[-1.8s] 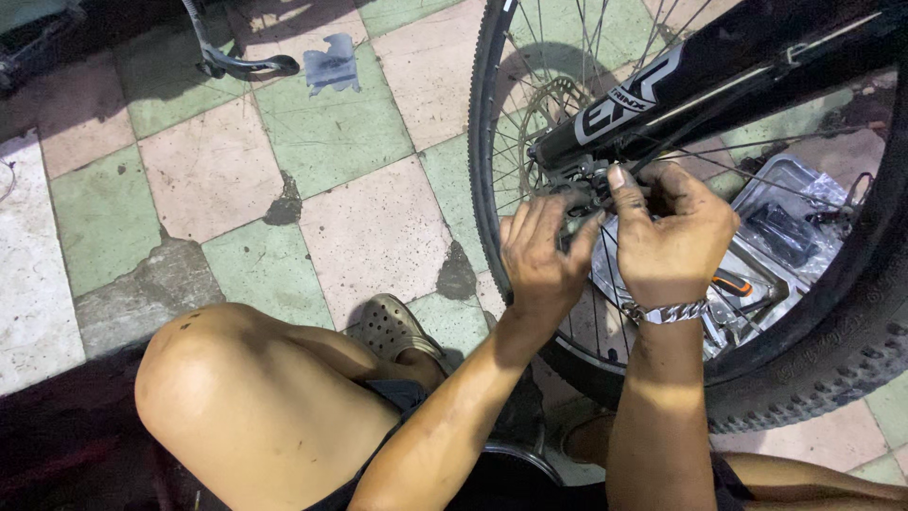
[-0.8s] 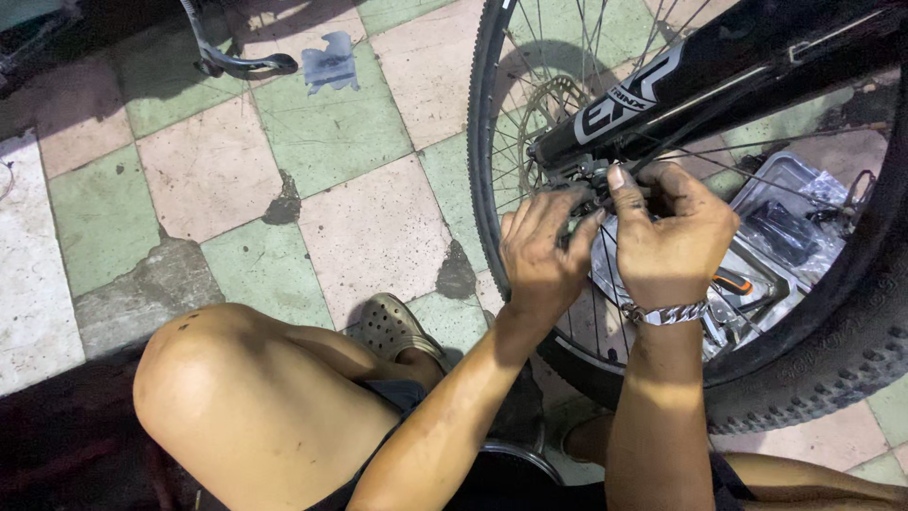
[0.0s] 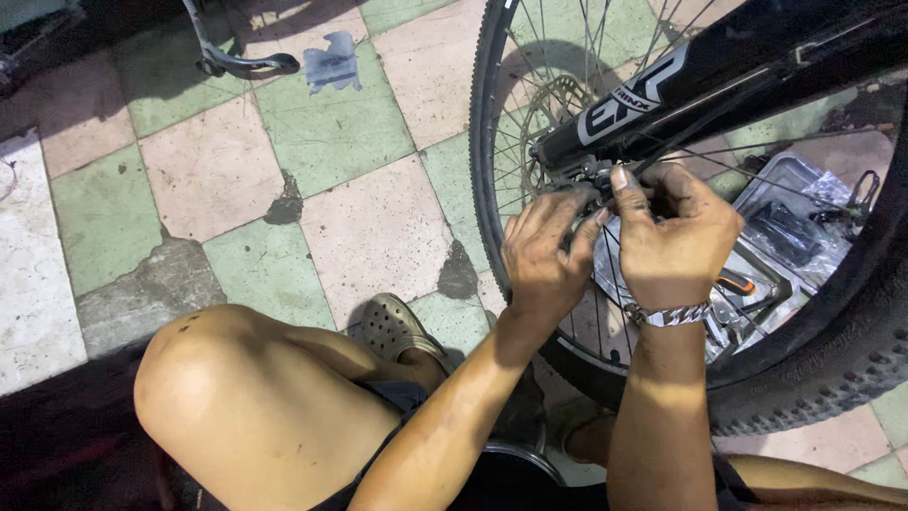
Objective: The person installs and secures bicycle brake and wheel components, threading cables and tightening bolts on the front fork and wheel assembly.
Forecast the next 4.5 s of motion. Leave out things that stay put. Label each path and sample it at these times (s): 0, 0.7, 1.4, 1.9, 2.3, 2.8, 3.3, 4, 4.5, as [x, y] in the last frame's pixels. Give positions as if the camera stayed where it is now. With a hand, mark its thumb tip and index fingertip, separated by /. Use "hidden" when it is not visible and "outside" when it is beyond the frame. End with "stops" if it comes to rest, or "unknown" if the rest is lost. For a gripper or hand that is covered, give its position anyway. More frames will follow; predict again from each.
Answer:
thin silver brake cable: hidden [602, 209] [571, 254] [596, 247] [595, 249] [595, 252] [589, 236] [583, 229] [569, 232]
left hand: [600, 214]/[585, 188] [599, 228]/[581, 196] [555, 275]/[557, 260] [556, 248]/[555, 235] [559, 238]/[560, 226] [564, 248]/[567, 238] [557, 237]/[541, 216] [553, 238]/[555, 223] [561, 238]/[562, 224]
right hand: [618, 169]/[631, 186] [625, 170]/[639, 174] [583, 234]/[589, 230] [596, 269]/[591, 249] [588, 271]/[589, 261] [573, 282]/[590, 267] [589, 271]/[594, 261] [577, 260]/[592, 242] [590, 239]/[594, 241]

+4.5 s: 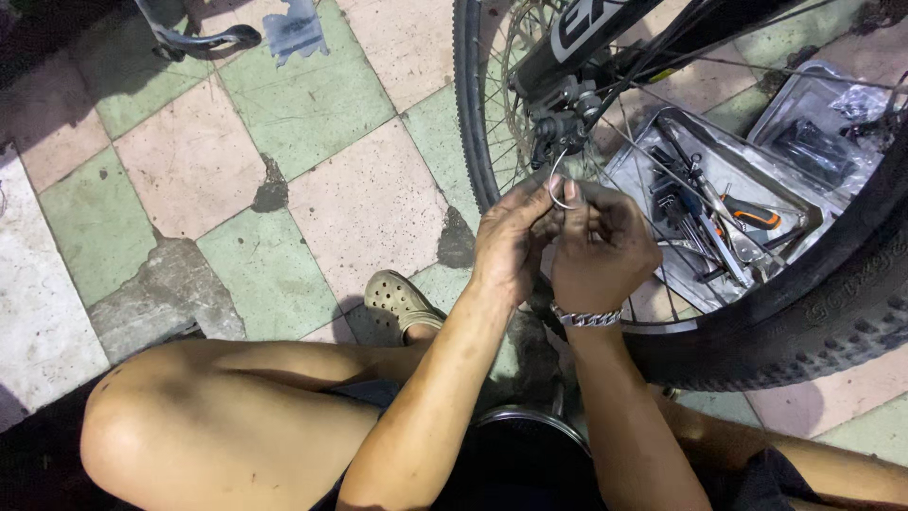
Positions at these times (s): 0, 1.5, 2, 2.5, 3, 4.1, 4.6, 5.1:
left hand: [547, 192]/[550, 176] [531, 172]/[538, 169] [521, 162]/[528, 163] [519, 160]/[529, 158] [502, 171]/[510, 175] [506, 156]/[513, 154] [495, 149]/[507, 147] [586, 259]/[567, 244]
right hand: [573, 189]/[578, 191] [571, 183]/[575, 187] [558, 173]/[567, 171] [544, 185]/[558, 176] [559, 182]/[574, 163] [558, 187]/[564, 166] [549, 195]/[563, 170] outside/[595, 452]

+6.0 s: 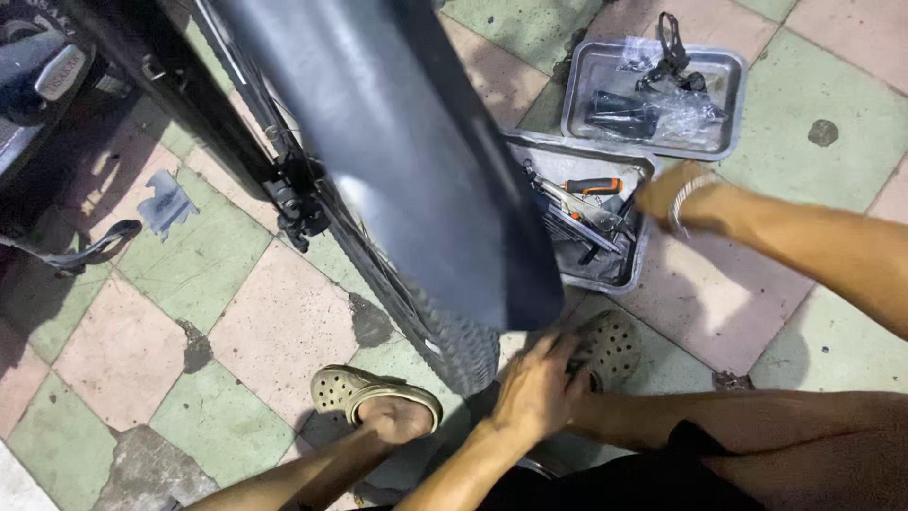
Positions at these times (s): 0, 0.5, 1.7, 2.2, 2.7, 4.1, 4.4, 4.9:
long silver hex key: [629, 203] [440, 400] [401, 232] [402, 233] [400, 230] [386, 233] [390, 233] [390, 223]
left hand: [584, 378]/[573, 338] [434, 409]/[436, 388] [387, 221]/[384, 213] [389, 217]/[384, 224] [367, 203]/[367, 209] [344, 169]/[337, 159] [345, 170]/[337, 158] [349, 170]/[353, 169]
right hand: [629, 220]/[629, 212] [456, 416]/[455, 390] [414, 263]/[418, 252] [434, 259]/[424, 262] [409, 261]/[412, 263] [384, 282]/[393, 267] [395, 278]/[408, 252] [401, 275]/[400, 255]

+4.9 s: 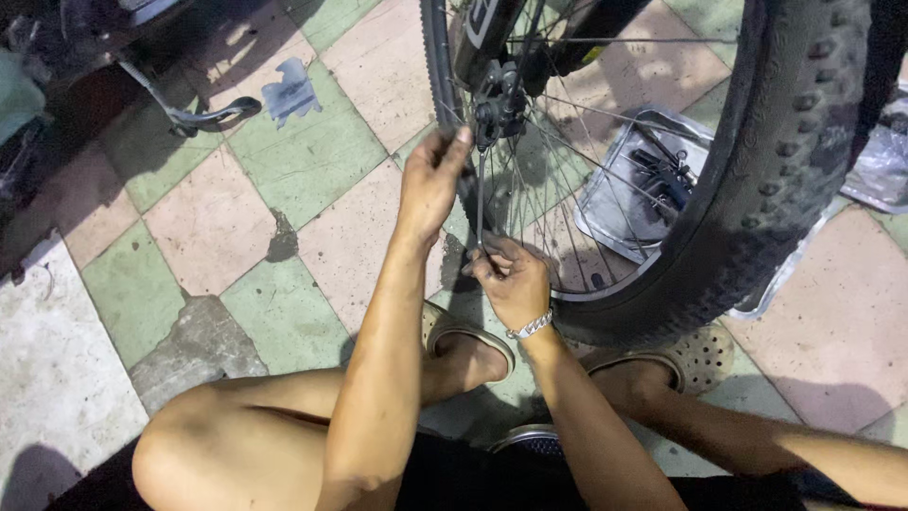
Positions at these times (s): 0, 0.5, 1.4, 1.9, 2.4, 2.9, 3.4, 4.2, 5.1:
long silver hex key: [481, 203] [492, 210] [444, 172] [455, 155] [460, 145] [451, 155] [423, 167] [428, 168] [466, 181]
left hand: [470, 138]/[469, 137] [492, 186]/[486, 154] [433, 167]/[433, 163] [436, 143]/[443, 134] [453, 136]/[462, 129] [429, 147]/[434, 140] [407, 162]/[396, 160] [425, 168]/[423, 154] [467, 188]/[465, 173]
right hand: [477, 260]/[479, 238] [482, 257]/[495, 244] [483, 180]/[485, 180] [467, 161]/[467, 158] [471, 165]/[477, 152] [470, 165]/[475, 154] [473, 163]/[474, 155] [481, 162]/[485, 148] [493, 156]/[483, 156]

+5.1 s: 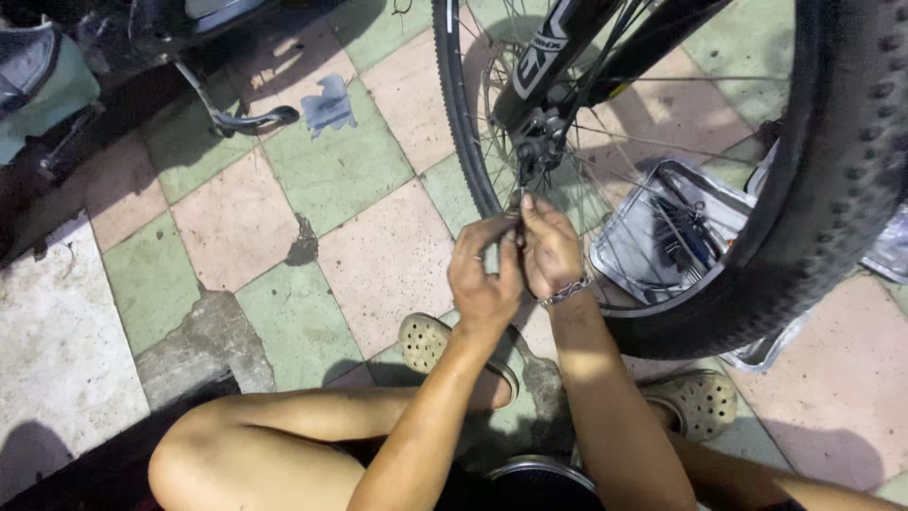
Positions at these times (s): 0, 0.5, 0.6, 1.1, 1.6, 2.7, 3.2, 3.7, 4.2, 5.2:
bicycle front wheel with black fork: [638, 114] [663, 98] [651, 108] [524, 87] [540, 118] [626, 226] [660, 206] stops
long silver hex key: [508, 227] [412, 214] [417, 207] [354, 175] [233, 112] [334, 387] [465, 219] [429, 82] [527, 112] [571, 150]
left hand: [508, 234]/[508, 220] [425, 214]/[428, 204] [426, 202]/[424, 189] [339, 14]/outside [326, 137]/[241, 79] [364, 435]/[397, 335] [457, 226]/[438, 211] [459, 106]/[457, 102] [543, 108]/[544, 99] [539, 129]/[552, 116]
right hand: [527, 203]/[517, 202] [583, 308]/[675, 316] [611, 310]/[699, 302] [772, 230]/[860, 210] [646, 311]/[659, 307] [556, 362]/[548, 338] [573, 322]/[572, 302] [575, 321]/[572, 303] [619, 308]/[626, 314] [612, 320]/[621, 326]

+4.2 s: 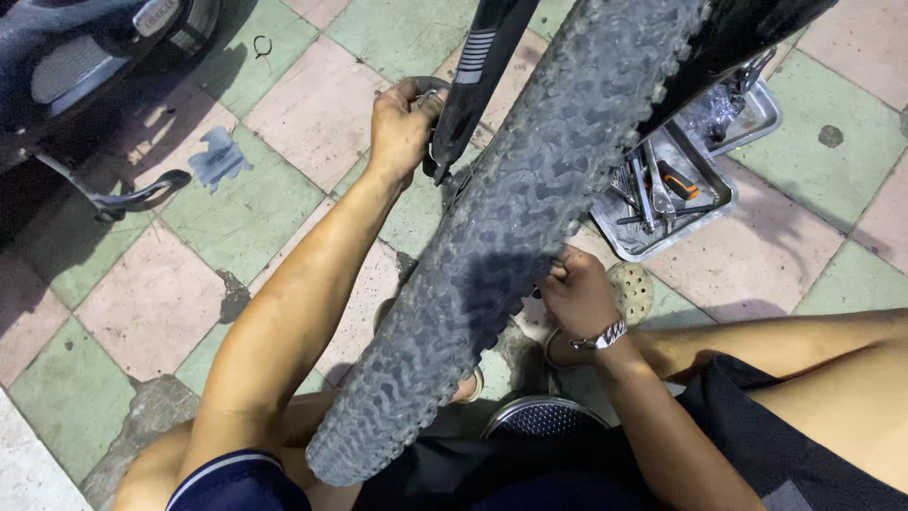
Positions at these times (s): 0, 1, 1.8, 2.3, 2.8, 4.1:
long silver hex key: [430, 97] [481, 129] [483, 137] [481, 138] [393, 72] [54, 229]
left hand: [445, 91]/[444, 81] [445, 112]/[456, 97] [450, 110]/[452, 124] [449, 94]/[452, 114] [325, 29]/[343, 67] [95, 271]/[115, 250]
right hand: [550, 274]/[558, 278] [546, 286]/[555, 290] [546, 295]/[542, 293] [549, 301]/[540, 289] [557, 280]/[567, 251] [534, 273]/[535, 258]

